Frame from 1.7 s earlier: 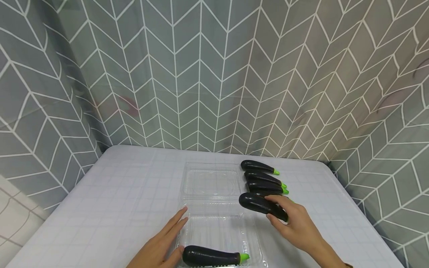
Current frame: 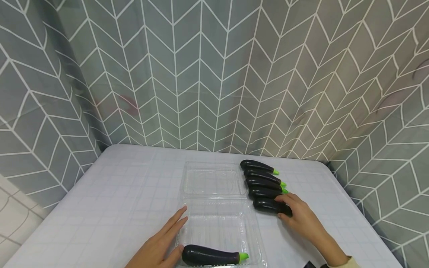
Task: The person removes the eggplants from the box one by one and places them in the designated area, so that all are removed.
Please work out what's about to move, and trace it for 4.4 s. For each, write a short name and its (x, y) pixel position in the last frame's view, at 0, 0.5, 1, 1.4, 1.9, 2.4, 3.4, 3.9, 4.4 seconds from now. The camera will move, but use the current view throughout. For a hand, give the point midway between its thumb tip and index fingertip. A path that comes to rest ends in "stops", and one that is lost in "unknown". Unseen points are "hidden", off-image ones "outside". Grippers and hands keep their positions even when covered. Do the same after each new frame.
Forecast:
right hand: (277, 210) (277, 207) (278, 203) (277, 203) (275, 202) (270, 199) (223, 233) (206, 253) (207, 259)

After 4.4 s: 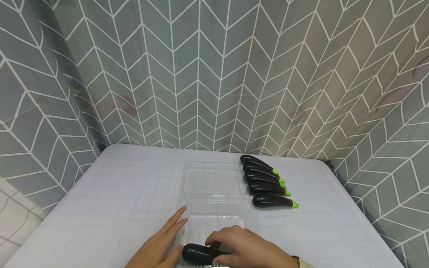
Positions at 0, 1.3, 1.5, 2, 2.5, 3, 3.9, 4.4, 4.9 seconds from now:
dark purple eggplant with green stem: (212, 256) (214, 236) (213, 235) (213, 237) (216, 231) (225, 222) (249, 212) (260, 207) (265, 208)
right hand: (206, 259) (209, 241) (209, 240) (209, 243) (213, 235) (223, 226) (248, 214) (262, 206) (269, 206)

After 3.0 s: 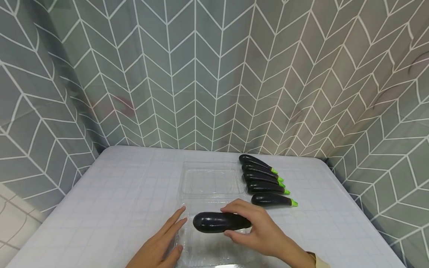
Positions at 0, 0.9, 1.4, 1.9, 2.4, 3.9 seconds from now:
dark purple eggplant with green stem: (224, 222) (248, 211) (258, 206) (264, 207) (274, 205) hidden
right hand: (221, 225) (247, 214) (260, 205) (267, 205) (275, 205) unknown

